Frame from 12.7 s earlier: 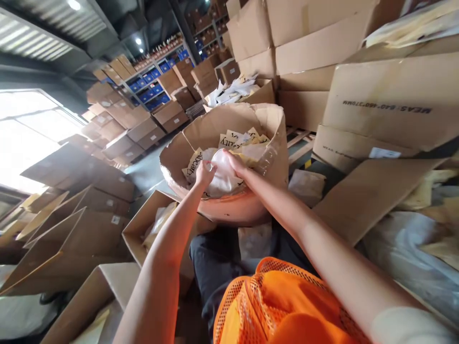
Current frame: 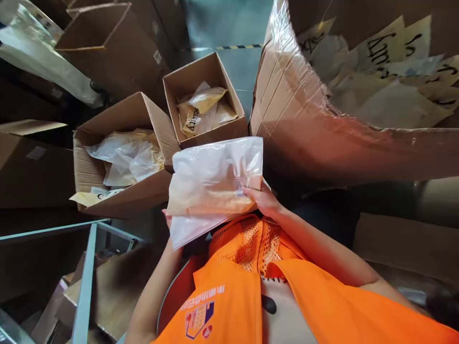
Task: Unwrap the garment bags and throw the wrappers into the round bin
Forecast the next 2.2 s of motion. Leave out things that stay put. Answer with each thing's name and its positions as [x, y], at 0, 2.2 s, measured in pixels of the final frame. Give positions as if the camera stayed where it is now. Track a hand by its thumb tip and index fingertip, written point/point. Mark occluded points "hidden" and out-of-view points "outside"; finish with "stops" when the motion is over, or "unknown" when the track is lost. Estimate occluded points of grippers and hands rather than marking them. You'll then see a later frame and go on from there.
translucent garment bag with pale yellow contents: [215, 188] [202, 167]
right hand: [241, 188]/[241, 179] [276, 162]/[275, 169]

